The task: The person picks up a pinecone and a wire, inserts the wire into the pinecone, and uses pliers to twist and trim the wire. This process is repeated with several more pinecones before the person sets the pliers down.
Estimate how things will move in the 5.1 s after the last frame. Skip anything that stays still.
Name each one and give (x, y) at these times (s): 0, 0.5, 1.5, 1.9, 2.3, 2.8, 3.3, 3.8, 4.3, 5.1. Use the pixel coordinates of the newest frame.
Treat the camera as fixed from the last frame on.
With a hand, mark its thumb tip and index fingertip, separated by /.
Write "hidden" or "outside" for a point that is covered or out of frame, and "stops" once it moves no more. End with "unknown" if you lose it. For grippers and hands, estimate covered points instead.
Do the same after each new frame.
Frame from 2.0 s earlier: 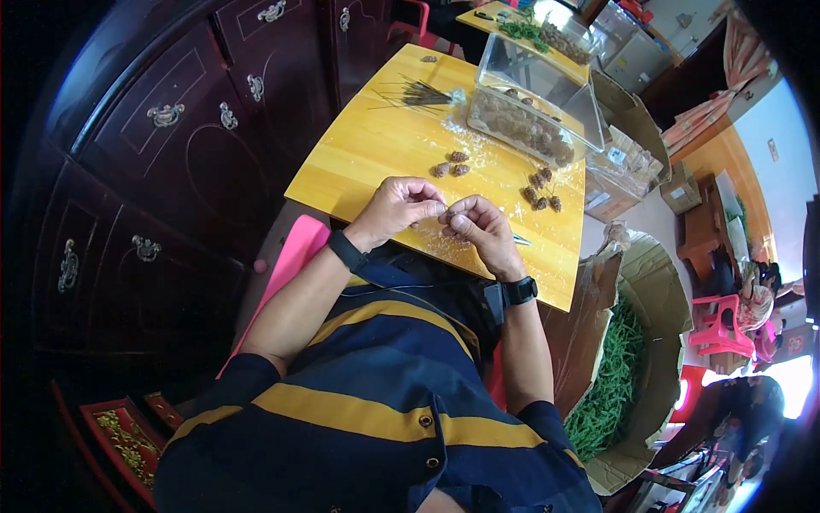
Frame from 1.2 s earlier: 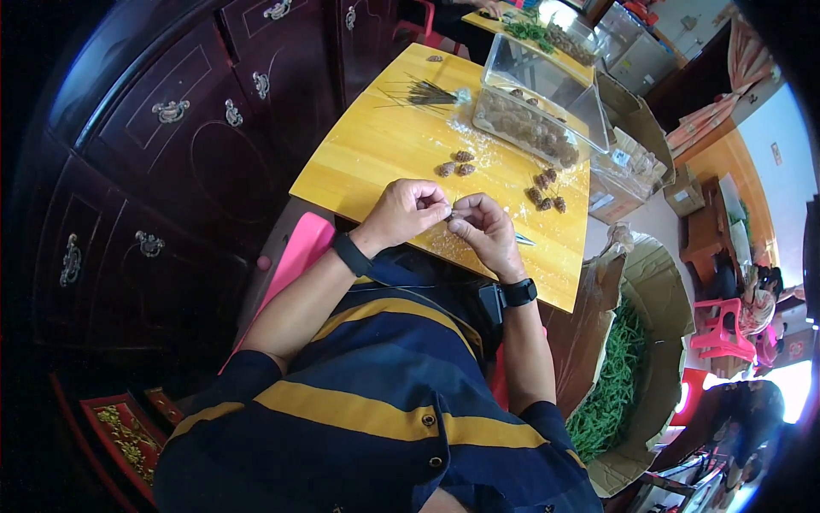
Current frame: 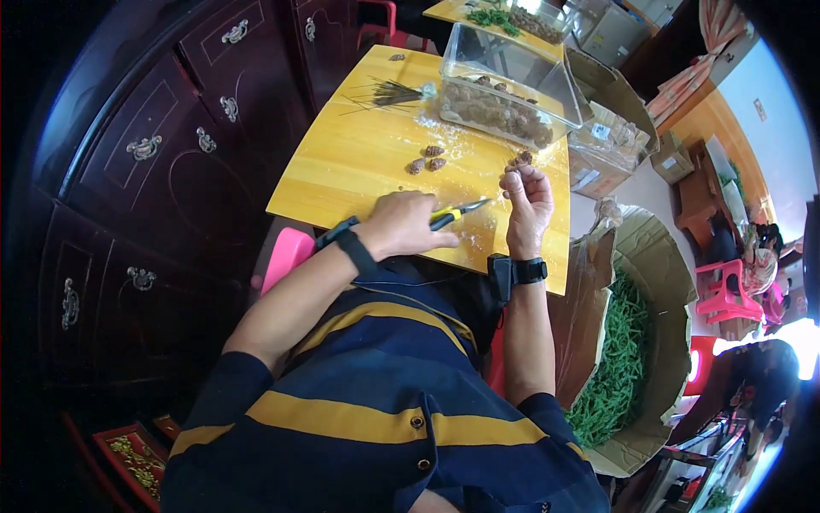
yellow and black pliers: (448, 215) (415, 197) (421, 203) (421, 203) (421, 206) (424, 207) (432, 204) (458, 230) (479, 220) (459, 219)
small pinecone with wire stem: (515, 173) (475, 181) (462, 197) (464, 194) (463, 200) (465, 199) (484, 189) (550, 196) (531, 184) (539, 186)
small brown pinecone: (416, 165) (416, 165) (416, 165) (416, 165) (416, 165) (416, 165) (416, 165) (416, 165) (416, 165) (446, 177)
left hand: (441, 230)/(426, 221) (393, 222)/(393, 202) (400, 220)/(403, 202) (403, 221)/(401, 208) (405, 222)/(400, 213) (409, 225)/(402, 216) (424, 224)/(413, 208) (448, 242)/(437, 220) (470, 226)/(468, 202) (444, 181)/(446, 169)
right hand: (511, 176)/(518, 170) (473, 189)/(480, 179) (473, 190)/(468, 190) (469, 187)/(464, 189) (464, 192)/(461, 198) (474, 191)/(461, 206) (495, 181)/(479, 190) (540, 190)/(550, 194) (531, 189)/(540, 187) (472, 188)/(470, 182)

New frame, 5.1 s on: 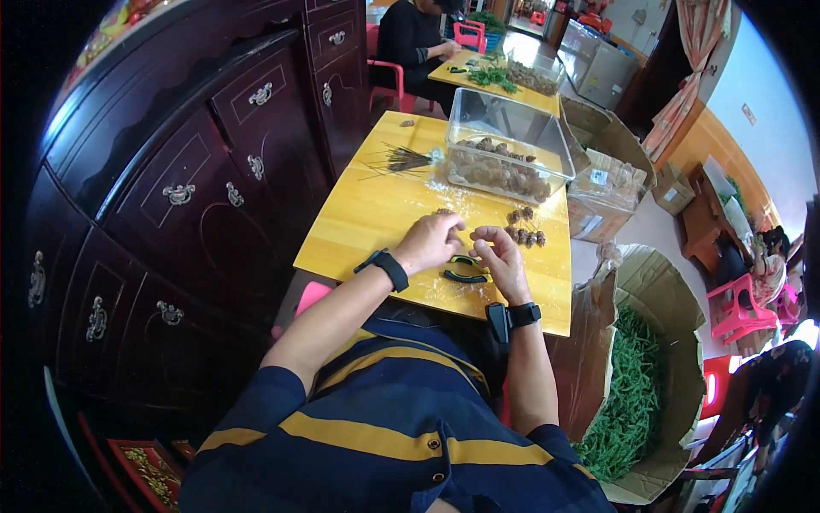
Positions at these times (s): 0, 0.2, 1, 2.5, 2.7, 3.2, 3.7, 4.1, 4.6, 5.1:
small brown pinecone: (455, 236) (472, 246) (518, 233) (480, 227) (469, 238) (462, 240) (469, 237) (467, 241) (471, 248) (471, 253)
thin dark wire: hidden hidden (367, 171) (425, 198) (451, 233) (460, 254) (455, 249) (453, 253) stops
left hand: (453, 239)/(454, 229) (471, 250)/(475, 235) (353, 166)/(343, 173) (399, 194)/(400, 193) (437, 226)/(435, 227) (453, 258)/(449, 262) (445, 253)/(441, 257) stops
right hand: (478, 245)/(477, 239) (475, 244)/(468, 241) (525, 239)/(511, 238) (482, 235)/(476, 223) (473, 239)/(466, 228) (469, 241)/(462, 231) (468, 240)/(461, 223) (468, 245)/(461, 228) (478, 236)/(463, 234) (481, 238)/(469, 240)

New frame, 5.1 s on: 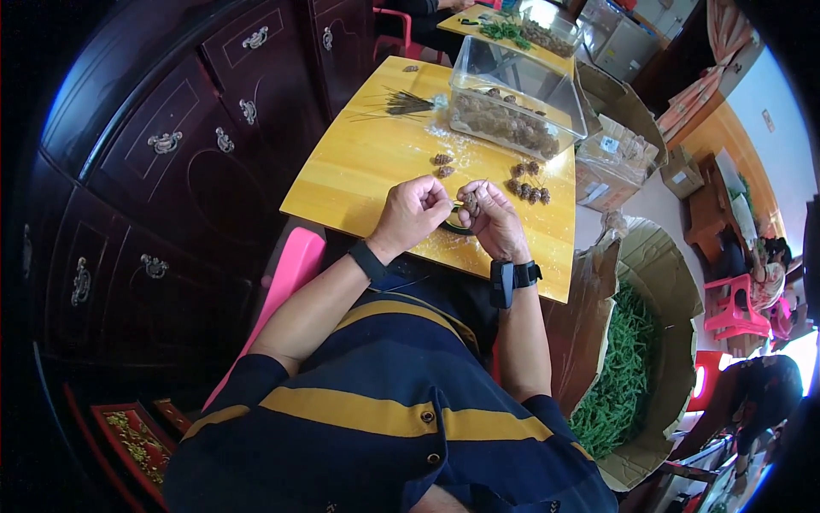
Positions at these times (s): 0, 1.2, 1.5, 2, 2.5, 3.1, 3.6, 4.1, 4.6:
small brown pinecone: (470, 203) (452, 204) (454, 207) (456, 206) (453, 206) (454, 206) (454, 207) (449, 215) (447, 219)
thin dark wire: (457, 205) (441, 200) (445, 198) (451, 193) (448, 194) stops
right hand: (483, 188)/(469, 190) (464, 193)/(455, 196) (457, 198)/(451, 196) (461, 201)/(454, 198) (457, 202)/(449, 198) (459, 201)/(451, 197) (460, 200)/(454, 196) (457, 206)/(450, 203) (447, 206)/(443, 202)

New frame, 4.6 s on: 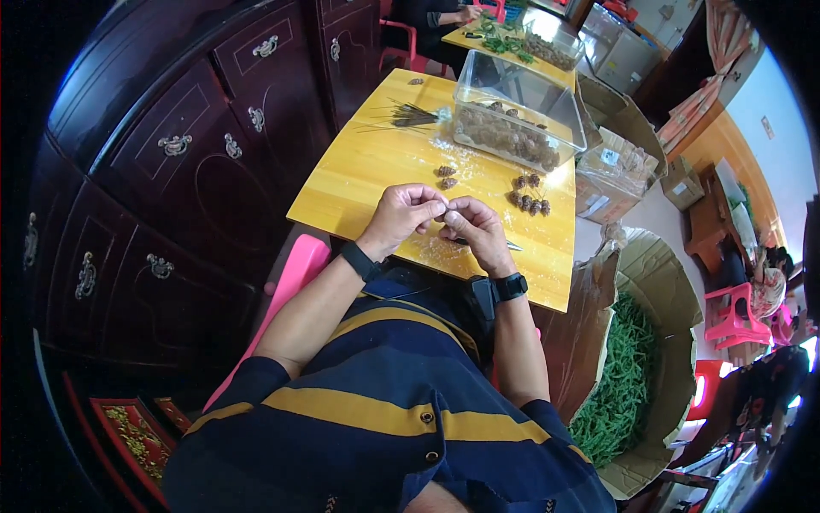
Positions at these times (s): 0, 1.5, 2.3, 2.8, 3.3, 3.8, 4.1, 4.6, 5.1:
yellow and black pliers: (466, 241) (484, 239) (449, 202) (453, 198) (446, 199) (451, 202) (440, 203) (441, 201) (436, 210)
small brown pinecone: (450, 228) (516, 202) (519, 205) (502, 207) (487, 202) (483, 201) (499, 207) (490, 212) (484, 215)
thin dark wire: (447, 208) hidden hidden (508, 189) (490, 189) (496, 188) (504, 191) (495, 194) (486, 196)
left hand: (442, 205)/(445, 206) (474, 246)/(474, 226) (429, 224)/(441, 200) (429, 212)/(447, 183) (418, 214)/(429, 187) (424, 220)/(435, 193) (412, 217)/(427, 187) (413, 214)/(433, 180) (414, 222)/(420, 205)
right hand: (449, 216)/(446, 212) (528, 201)/(523, 193) (531, 205)/(523, 198) (515, 202)/(506, 199) (494, 198)/(491, 197) (494, 199)/(491, 197) (512, 199)/(501, 197) (503, 200)/(490, 200) (496, 203)/(481, 204)

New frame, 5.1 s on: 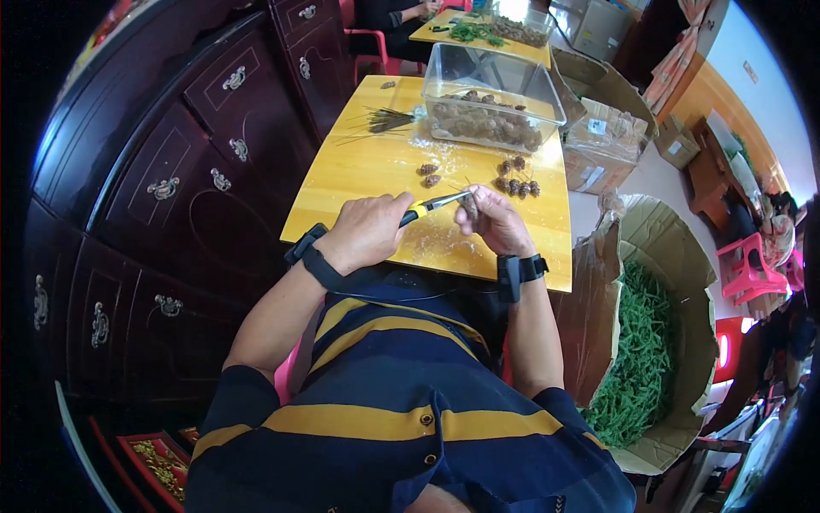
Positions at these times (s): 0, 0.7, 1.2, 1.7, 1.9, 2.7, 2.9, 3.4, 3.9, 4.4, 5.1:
yellow and black pliers: (419, 210) (424, 212) (429, 217) (423, 214) (421, 214) (428, 217) (424, 219) (453, 227) (428, 229) stops
small brown pinecone: (469, 206) (471, 204) (477, 206) (471, 203) (465, 202) (473, 202) (480, 196) (481, 198) (445, 217) (427, 219) (451, 217)
left hand: (401, 225)/(404, 207) (410, 231)/(406, 219) (420, 237)/(417, 221) (414, 234)/(410, 221) (412, 234)/(408, 221) (421, 238)/(412, 229) (421, 241)/(410, 226) (448, 238)/(439, 220) (448, 205)/(441, 201) (429, 200)/(420, 210) (395, 163)/(396, 179)
right hand: (479, 193)/(464, 197) (464, 196)/(458, 200) (480, 191)/(469, 204) (473, 189)/(460, 200) (460, 192)/(460, 194) (478, 189)/(466, 204) (488, 183)/(476, 191) (487, 183)/(479, 185) (441, 213)/(438, 220) (431, 217)/(429, 223) (447, 208)/(444, 216)

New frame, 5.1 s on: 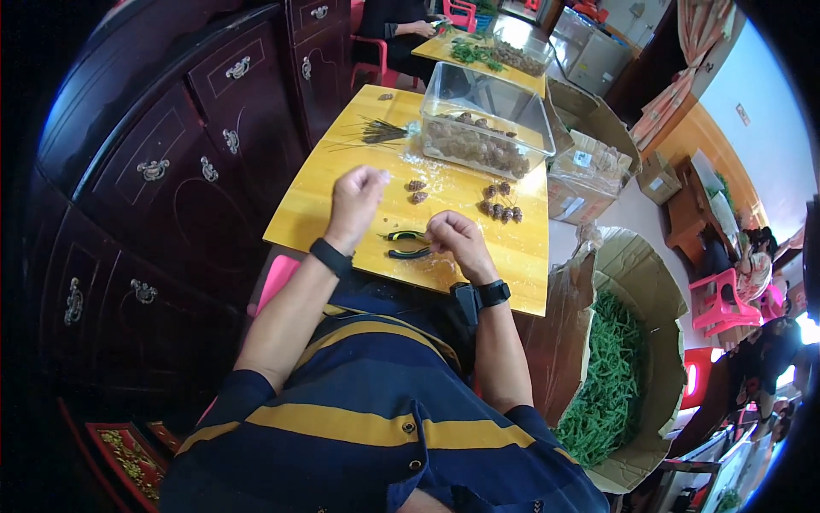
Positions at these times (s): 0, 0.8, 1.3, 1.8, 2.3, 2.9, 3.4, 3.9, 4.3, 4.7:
small brown pinecone: (437, 235) (481, 196) (471, 195) stops
small brown pinecone: (418, 198) (418, 198) (417, 193) (429, 208) (425, 211) (423, 212) (420, 214) (418, 213) (419, 215) (413, 219)
thin dark wire: hidden (347, 149) (349, 147) (322, 175) (304, 181) (403, 213) (404, 217) (402, 216) (402, 219) (404, 223)
left hand: (388, 176)/(386, 192) (325, 155)/(300, 144) (335, 149)/(330, 157) (309, 178)/(310, 185) (291, 182)/(289, 188) (389, 212)/(385, 220) (393, 216)/(389, 225) (390, 217)/(385, 226) (391, 220)/(386, 230) (401, 226)/(395, 230)
right hand: (433, 225)/(428, 233) (483, 190)/(485, 185) (423, 196)/(423, 187) (433, 212)/(435, 207) (434, 215)/(430, 207) (423, 221)/(421, 204) (419, 223)/(422, 209) (420, 219)/(416, 207) (432, 211)/(420, 202) (428, 215)/(417, 206)

